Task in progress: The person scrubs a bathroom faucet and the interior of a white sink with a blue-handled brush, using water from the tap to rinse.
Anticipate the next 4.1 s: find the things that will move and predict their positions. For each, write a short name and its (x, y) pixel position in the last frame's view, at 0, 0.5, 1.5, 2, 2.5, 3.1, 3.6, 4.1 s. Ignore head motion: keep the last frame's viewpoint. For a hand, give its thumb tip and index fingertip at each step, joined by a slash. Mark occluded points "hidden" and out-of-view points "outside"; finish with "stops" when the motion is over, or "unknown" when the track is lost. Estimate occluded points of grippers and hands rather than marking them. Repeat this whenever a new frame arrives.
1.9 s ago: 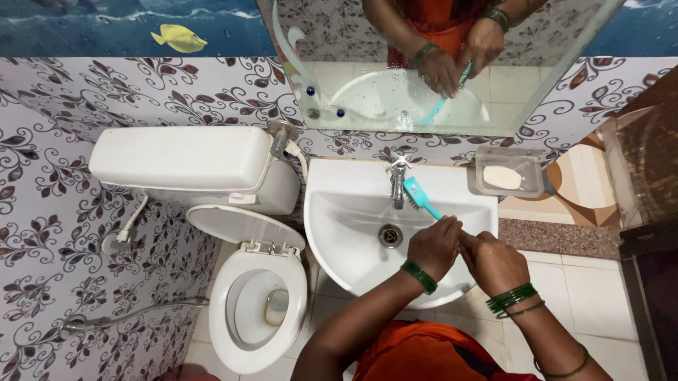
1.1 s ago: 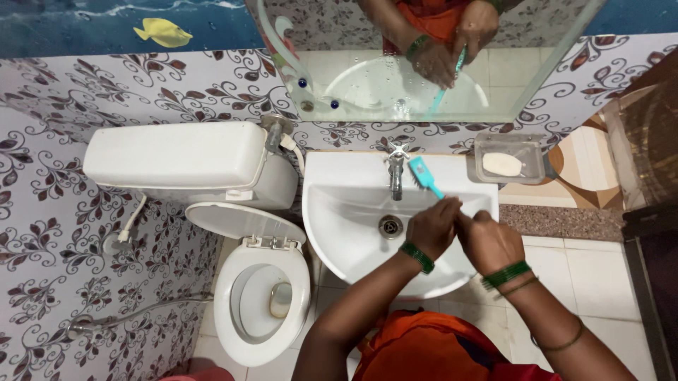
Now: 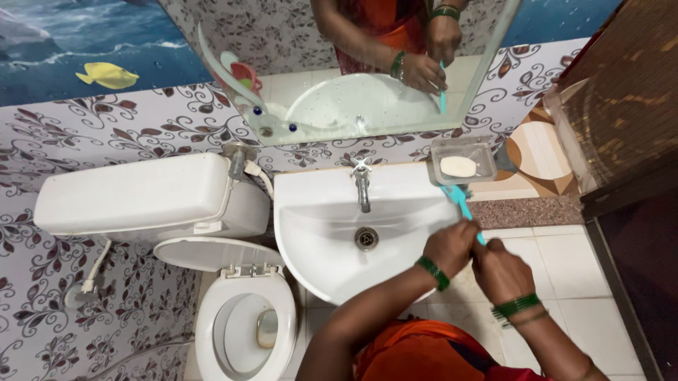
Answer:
blue-handled scrub brush: (466, 212) (465, 195) (477, 226) (436, 219) (430, 215) (450, 207) (437, 205) (445, 203)
left hand: (469, 242)/(476, 228) (470, 226)/(476, 213) (503, 259)/(499, 247) (459, 231)/(457, 221) (463, 231)/(455, 215) (483, 233)/(471, 204) (472, 233)/(456, 202) (476, 237)/(460, 202)
right hand: (478, 257)/(474, 248) (479, 239)/(473, 227) (519, 272)/(504, 259) (472, 232)/(472, 232) (468, 231)/(453, 226) (496, 221)/(473, 211) (480, 221)/(461, 209) (487, 222)/(471, 208)

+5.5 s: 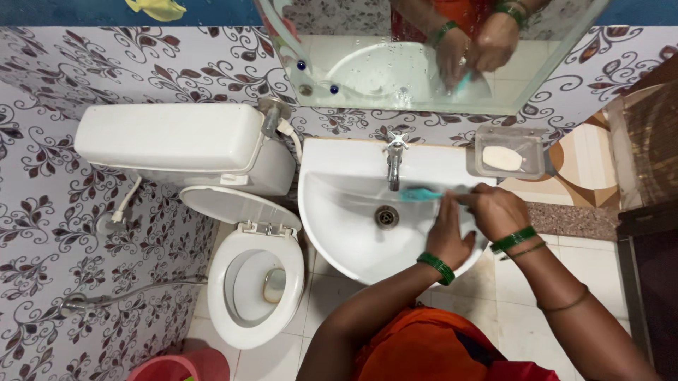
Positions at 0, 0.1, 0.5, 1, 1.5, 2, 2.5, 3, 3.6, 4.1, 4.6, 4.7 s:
blue-handled scrub brush: (436, 196) (460, 198) (449, 189) (476, 198) (387, 196) (472, 201) (368, 198) (440, 206) (438, 204) (447, 205) (436, 206) (417, 204)
left hand: (470, 230)/(445, 190) (491, 242)/(471, 198) (502, 237)/(468, 191) (518, 250)/(493, 197) (434, 223)/(397, 192) (517, 251)/(486, 199) (419, 232)/(381, 198) (486, 270)/(461, 215) (482, 263)/(454, 210) (481, 263)/(470, 217) (468, 252)/(468, 225) (443, 255)/(444, 226)
right hand: (471, 207)/(456, 198) (489, 206)/(474, 198) (488, 205)/(477, 191) (511, 213)/(502, 198) (414, 202)/(405, 193) (501, 210)/(497, 203) (398, 210)/(387, 199) (475, 235)/(469, 217) (469, 228)/(466, 212) (475, 232)/(476, 219) (471, 235)/(468, 225) (453, 233)/(448, 225)

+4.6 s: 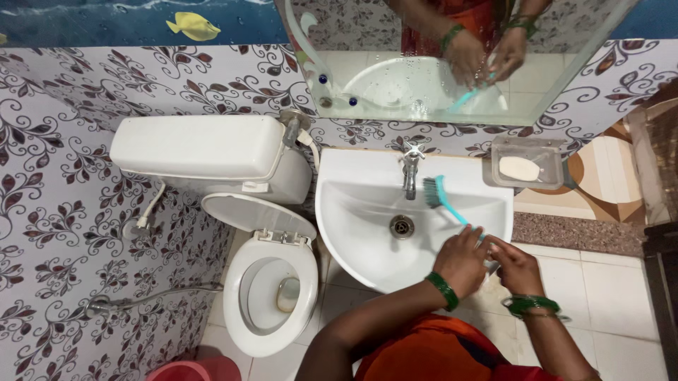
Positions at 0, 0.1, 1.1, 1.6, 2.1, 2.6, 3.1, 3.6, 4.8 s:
blue-handled scrub brush: (459, 217) (439, 214) (395, 211) (365, 217) (388, 214) (369, 225) (356, 226) (368, 258) (377, 257)
left hand: (491, 265)/(492, 237) (465, 266)/(467, 237) (416, 251)/(420, 237) (381, 244)/(380, 228) (407, 232)/(404, 218) (394, 242)/(396, 228) (380, 242)/(381, 244) (405, 273)/(402, 268) (414, 272)/(412, 268)
right hand: (494, 248)/(491, 239) (475, 245)/(471, 237) (422, 236)/(414, 230) (385, 239)/(383, 221) (416, 232)/(406, 217) (405, 240)/(401, 233) (394, 261)/(388, 243) (432, 280)/(413, 261) (435, 281)/(424, 264)

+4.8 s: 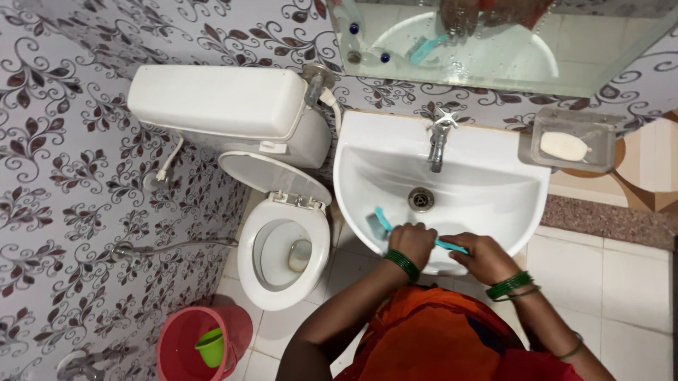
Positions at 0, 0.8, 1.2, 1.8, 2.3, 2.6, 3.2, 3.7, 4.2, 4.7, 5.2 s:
blue-handled scrub brush: (391, 229) (483, 251) (469, 247) (490, 237) (461, 216) (405, 216) (408, 217) (416, 221) (409, 210) (403, 199) (382, 198)
left hand: (429, 245)/(427, 241) (484, 257)/(477, 249) (467, 255)/(465, 247) (490, 240)/(483, 238) (492, 239)/(488, 229) (438, 234)/(435, 229) (439, 237)/(439, 230) (445, 249)/(444, 239) (438, 232)/(439, 226) (426, 216)/(429, 213) (409, 220)/(405, 214)
right hand: (451, 256)/(440, 238) (496, 258)/(487, 246) (483, 251)/(476, 240) (495, 234)/(497, 232) (490, 238)/(496, 229) (441, 242)/(441, 227) (445, 244)/(443, 238) (450, 251)/(449, 246) (442, 236)/(442, 233) (433, 224)/(434, 222) (413, 224)/(412, 218)

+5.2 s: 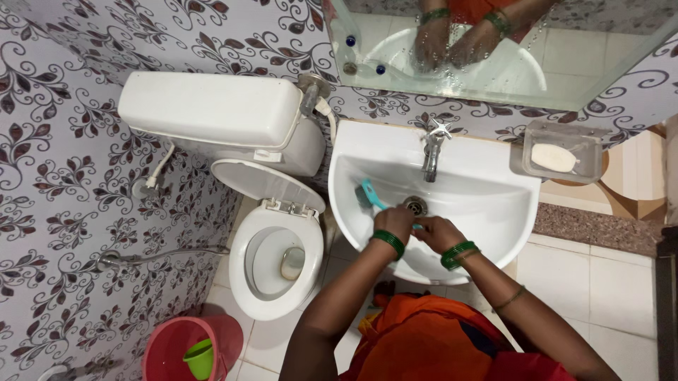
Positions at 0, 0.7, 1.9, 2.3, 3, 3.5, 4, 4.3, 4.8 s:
blue-handled scrub brush: (381, 205) (379, 206) (425, 215) (426, 230) (439, 224) (428, 205) (412, 228) (438, 210) (406, 222)
left hand: (408, 227)/(404, 222) (408, 219)/(411, 216) (454, 238)/(453, 232) (459, 255)/(458, 244) (474, 248)/(472, 238) (453, 226)/(451, 220) (449, 250)/(447, 240) (463, 233)/(462, 226) (441, 248)/(436, 238)
right hand: (412, 231)/(410, 225) (415, 229)/(414, 220) (459, 244)/(459, 244) (467, 255)/(468, 254) (482, 250)/(481, 251) (458, 232)/(456, 233) (454, 253)/(453, 248) (470, 237)/(466, 234) (442, 248)/(441, 247)

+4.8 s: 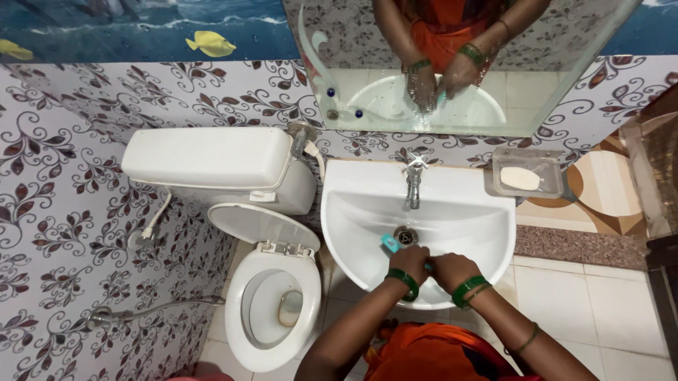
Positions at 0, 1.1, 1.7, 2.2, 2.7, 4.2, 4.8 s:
blue-handled scrub brush: (396, 248) (418, 245) (429, 232) (403, 238) (419, 252) (402, 251) (413, 264)
left hand: (432, 271)/(426, 261) (460, 269)/(452, 256) (456, 252)/(453, 246) (438, 261)/(431, 252) (460, 278)/(451, 266) (446, 273)/(437, 263) (450, 288)/(444, 278)
right hand: (432, 269)/(432, 269) (461, 265)/(461, 266) (461, 253)/(458, 251) (440, 260)/(435, 258) (461, 273)/(457, 270) (447, 268)/(440, 264) (455, 289)/(449, 281)

